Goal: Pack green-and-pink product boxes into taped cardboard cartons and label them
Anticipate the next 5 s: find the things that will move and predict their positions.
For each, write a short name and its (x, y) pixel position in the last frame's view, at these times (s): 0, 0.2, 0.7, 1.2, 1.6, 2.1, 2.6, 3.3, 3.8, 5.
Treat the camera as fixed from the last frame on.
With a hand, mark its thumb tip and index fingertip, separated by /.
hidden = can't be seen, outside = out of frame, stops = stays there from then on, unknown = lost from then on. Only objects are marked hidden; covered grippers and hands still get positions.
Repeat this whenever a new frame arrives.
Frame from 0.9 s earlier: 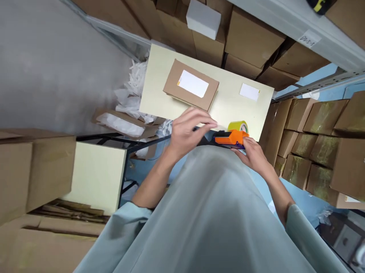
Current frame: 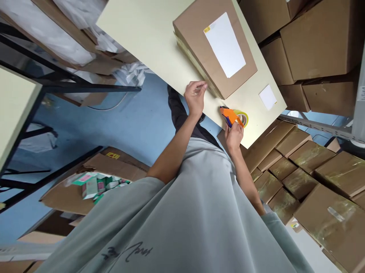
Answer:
orange and blue tape dispenser: (234, 118) (233, 117) (230, 122) (241, 140) (270, 114) (261, 111) (219, 113) (265, 120) (262, 114) (256, 128)
small taped cardboard carton: (216, 47) (216, 47) (223, 48) (221, 63) (219, 63) (226, 61) (216, 73) (216, 75) (219, 74) (221, 80)
left hand: (209, 80)/(206, 83) (207, 78)/(203, 77) (230, 81)/(215, 72) (222, 86)/(212, 77) (218, 85)/(208, 77) (211, 84)/(208, 67) (215, 53)/(213, 41) (219, 54)/(215, 40) (234, 67)/(237, 51) (219, 109)/(229, 104)
right hand: (228, 124)/(229, 124) (226, 124)/(227, 124) (219, 127)/(220, 127) (230, 139)/(228, 142) (252, 109)/(249, 111) (244, 110)/(241, 108) (207, 117)/(204, 111) (248, 119)/(247, 116) (244, 113)/(242, 109) (237, 126)/(237, 119)

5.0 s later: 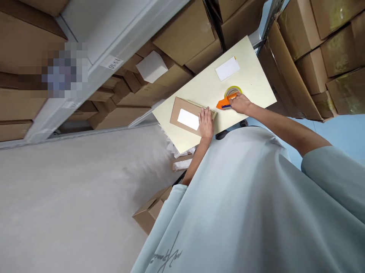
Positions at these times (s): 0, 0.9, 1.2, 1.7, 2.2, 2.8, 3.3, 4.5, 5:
orange and blue tape dispenser: (229, 99) (102, 1) outside outside stops
small taped cardboard carton: (191, 118) (177, 127) (177, 127) (187, 117) (191, 117) (190, 119) (181, 111) (187, 107) (189, 96)
left hand: (212, 120)/(212, 110) (146, 53)/(94, 9) (129, 48)/(76, 0) (207, 118)/(198, 108) (215, 128)/(203, 112) (178, 97)/(171, 96) (160, 110)/(172, 116) (182, 120)/(180, 114) (175, 102)/(176, 103)
right hand: (234, 106)/(231, 101) (114, 26)/(111, 1) outside (200, 81)/(203, 71) (210, 109)/(209, 112) (216, 109)/(215, 117) (206, 105)/(207, 103) (199, 109)/(205, 104) (203, 83)/(205, 78)

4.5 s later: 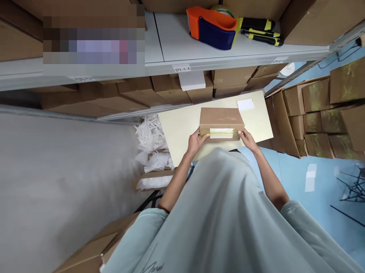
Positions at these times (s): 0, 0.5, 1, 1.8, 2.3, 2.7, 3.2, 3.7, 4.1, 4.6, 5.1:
small taped cardboard carton: (221, 124) (227, 116) (224, 119) stops
white label with yellow corner mark: (245, 105) (245, 105) (245, 105) (245, 104) (247, 103) (253, 102) (257, 101) (260, 107) (267, 104) (243, 120) (218, 135)
left hand: (209, 134)/(205, 128) (216, 118)/(209, 117) (226, 111)/(220, 106) (239, 103)/(240, 104) (243, 100)/(244, 100) (252, 95)/(253, 96) (250, 107)/(249, 102) (249, 108)/(248, 103) (261, 94)/(259, 99) (243, 127)/(238, 134) (213, 153)/(211, 153)
right hand: (237, 129)/(234, 125) (243, 111)/(238, 107) (243, 106)/(242, 108) (251, 105)/(250, 107) (253, 103)/(250, 102) (251, 103)/(253, 97) (264, 97)/(261, 101) (268, 103)/(263, 109) (269, 106)/(262, 106) (243, 134)/(235, 127) (216, 152)/(208, 142)

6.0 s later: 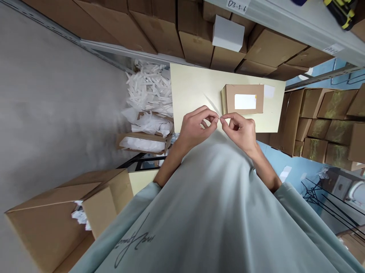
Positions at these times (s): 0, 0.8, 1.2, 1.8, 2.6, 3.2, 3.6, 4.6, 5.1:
white label with yellow corner mark: (213, 107) (254, 105) (258, 109) (250, 105) (253, 108) (257, 107) (253, 105) (244, 101) (243, 101)
right hand: (218, 119)/(220, 120) (263, 116)/(264, 118) (261, 116)/(260, 118) (244, 123)/(242, 127) (265, 105)/(263, 108) (272, 114)/(272, 116) (265, 105)/(266, 109) (253, 101)/(254, 103) (253, 102)/(253, 103)

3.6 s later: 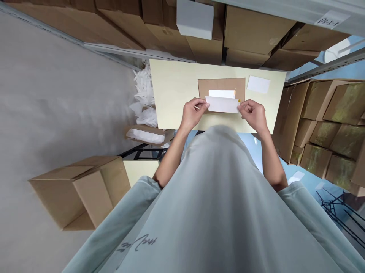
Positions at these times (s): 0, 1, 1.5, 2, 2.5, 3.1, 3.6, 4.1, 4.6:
white label with yellow corner mark: (222, 105) (222, 99) (222, 99) (222, 99) (221, 98) (223, 98) (222, 99) (221, 98) (222, 94)
left hand: (210, 104)/(206, 105) (211, 99)/(208, 101) (211, 99)/(208, 101) (215, 103)/(209, 102) (211, 93)/(207, 93) (221, 104)/(218, 91) (223, 108)/(220, 95) (218, 108)/(210, 96) (193, 102)/(198, 100)
right hand: (235, 106)/(239, 110) (234, 99)/(236, 102) (235, 100)/(235, 102) (230, 102)/(235, 102) (232, 94)/(235, 99) (226, 101)/(229, 89) (227, 103)/(230, 91) (236, 100)/(240, 91) (245, 107)/(241, 105)

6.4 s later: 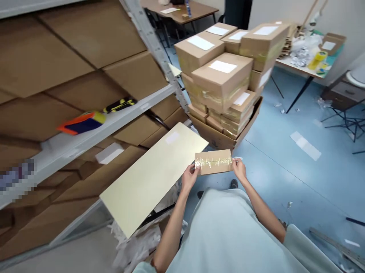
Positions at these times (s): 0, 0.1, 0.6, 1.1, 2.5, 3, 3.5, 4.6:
small taped cardboard carton: (213, 162) (230, 160) (276, 152) (295, 115) (257, 73) (245, 80) hidden (280, 75)
left hand: (204, 164)/(202, 162) (215, 162)/(211, 159) (261, 153)/(257, 154) (280, 116)/(277, 118) (258, 83)/(259, 86) (248, 87)/(248, 90) (253, 86)/(253, 90) (296, 114)/(287, 121)
right hand: (233, 159)/(232, 163) (247, 161)/(246, 163) (289, 157)/(284, 158) (303, 125)/(300, 132) (252, 76)/(250, 78) (240, 85)/(236, 87) unknown

